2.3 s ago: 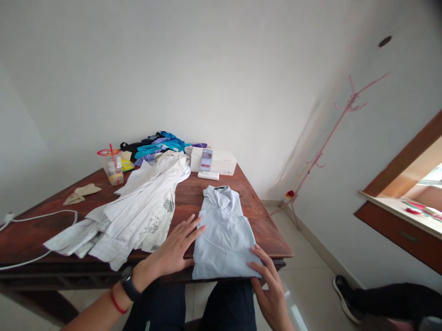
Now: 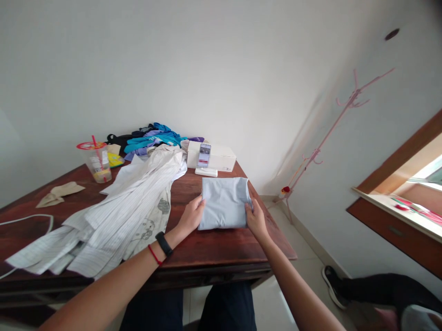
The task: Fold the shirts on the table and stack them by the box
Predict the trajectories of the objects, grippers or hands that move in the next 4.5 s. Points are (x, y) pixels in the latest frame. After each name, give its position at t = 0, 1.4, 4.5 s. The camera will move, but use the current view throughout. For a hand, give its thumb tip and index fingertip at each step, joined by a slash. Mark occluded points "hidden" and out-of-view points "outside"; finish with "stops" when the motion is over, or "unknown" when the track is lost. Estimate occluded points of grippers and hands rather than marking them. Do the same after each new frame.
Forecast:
light blue shirt: (225, 204) (221, 215) (220, 199)
left hand: (205, 202)/(206, 209) (225, 215)/(220, 203) (210, 191)/(209, 194)
right hand: (246, 205)/(243, 206) (224, 205)/(225, 195) unknown

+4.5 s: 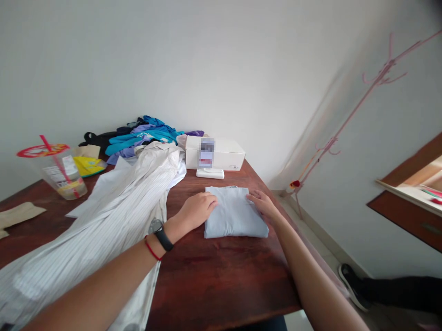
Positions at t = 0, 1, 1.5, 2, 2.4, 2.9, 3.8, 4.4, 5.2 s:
light blue shirt: (233, 212) (234, 208) (250, 192) (250, 188) (248, 183) stops
left hand: (219, 203)/(218, 207) (215, 212)/(215, 202) (214, 217)/(216, 205) stops

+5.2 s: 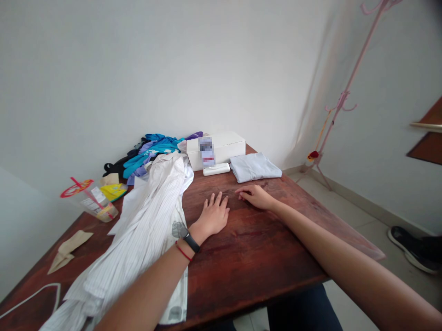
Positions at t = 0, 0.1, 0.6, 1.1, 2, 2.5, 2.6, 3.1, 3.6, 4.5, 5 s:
right hand: (242, 194)/(234, 194) (241, 194)/(235, 194) (241, 194)/(235, 194) (239, 194)/(234, 195) (229, 208)/(222, 204) (233, 196)/(227, 199) (235, 196)/(221, 198) (226, 205)/(211, 213) (228, 224)/(216, 209) (240, 192)/(234, 192) (240, 195)/(234, 196)

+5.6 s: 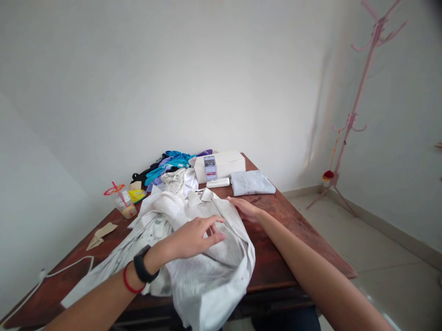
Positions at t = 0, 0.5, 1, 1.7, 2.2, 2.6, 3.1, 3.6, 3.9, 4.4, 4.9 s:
white striped shirt: (211, 248) (212, 252) (215, 255) (211, 260) (213, 263) (214, 264) (213, 267) (213, 261) stops
left hand: (224, 234)/(227, 225) (194, 232)/(197, 230) (191, 234)/(195, 233) (192, 233)/(196, 232) (192, 233)/(195, 233) (191, 230)/(194, 232) (192, 231)/(195, 232) (192, 232)/(196, 232) (193, 232)/(196, 232) (192, 232)/(196, 233) (174, 286)/(173, 278)
right hand: (228, 200)/(221, 204) (237, 200)/(235, 200) (250, 194)/(251, 195) (265, 250)/(266, 230) (287, 250)/(279, 231) (352, 233)/(338, 223) (253, 254)/(250, 245) (260, 251)/(263, 260) stops

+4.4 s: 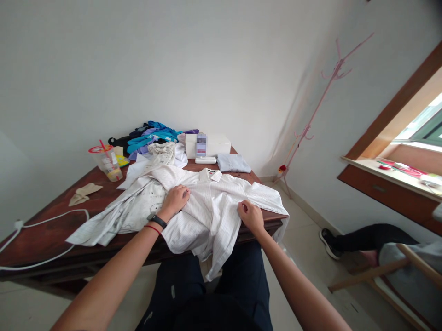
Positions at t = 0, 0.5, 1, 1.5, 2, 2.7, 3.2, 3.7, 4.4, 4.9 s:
white striped shirt: (206, 210) (208, 210) (205, 212) (207, 220) (206, 211) (208, 212) (209, 213) (209, 215) (209, 207) (211, 208)
left hand: (188, 192)/(190, 194) (180, 224)/(176, 221) (155, 213)/(154, 212) unknown
right hand: (240, 204)/(240, 210) (240, 204)/(240, 209) (240, 203)/(240, 204) (246, 196)/(244, 193) (234, 198)/(233, 192) (234, 204)/(236, 196) (231, 194)/(230, 192) (217, 184)/(219, 178) unknown

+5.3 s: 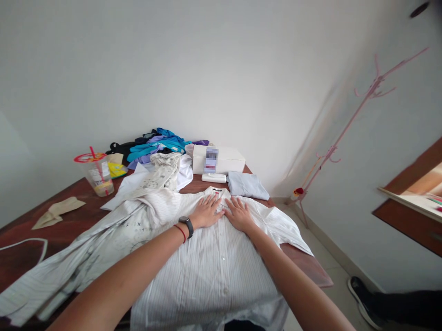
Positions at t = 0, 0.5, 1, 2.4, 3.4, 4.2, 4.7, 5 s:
white striped shirt: (217, 252) (217, 252) (217, 252) (220, 251) (209, 255) (202, 259) (204, 256) (205, 254)
left hand: (224, 212)/(222, 199) (224, 212)/(222, 199) (223, 212)/(222, 199) (223, 213)/(221, 199) (202, 175)/(215, 177) (186, 208)/(193, 195) unknown
right hand: (224, 210)/(226, 200) (225, 209)/(227, 200) (227, 209)/(227, 201) (306, 241)/(307, 235) (229, 243)/(220, 232) (227, 254)/(220, 253) (205, 256)/(203, 233) (239, 223)/(246, 209)

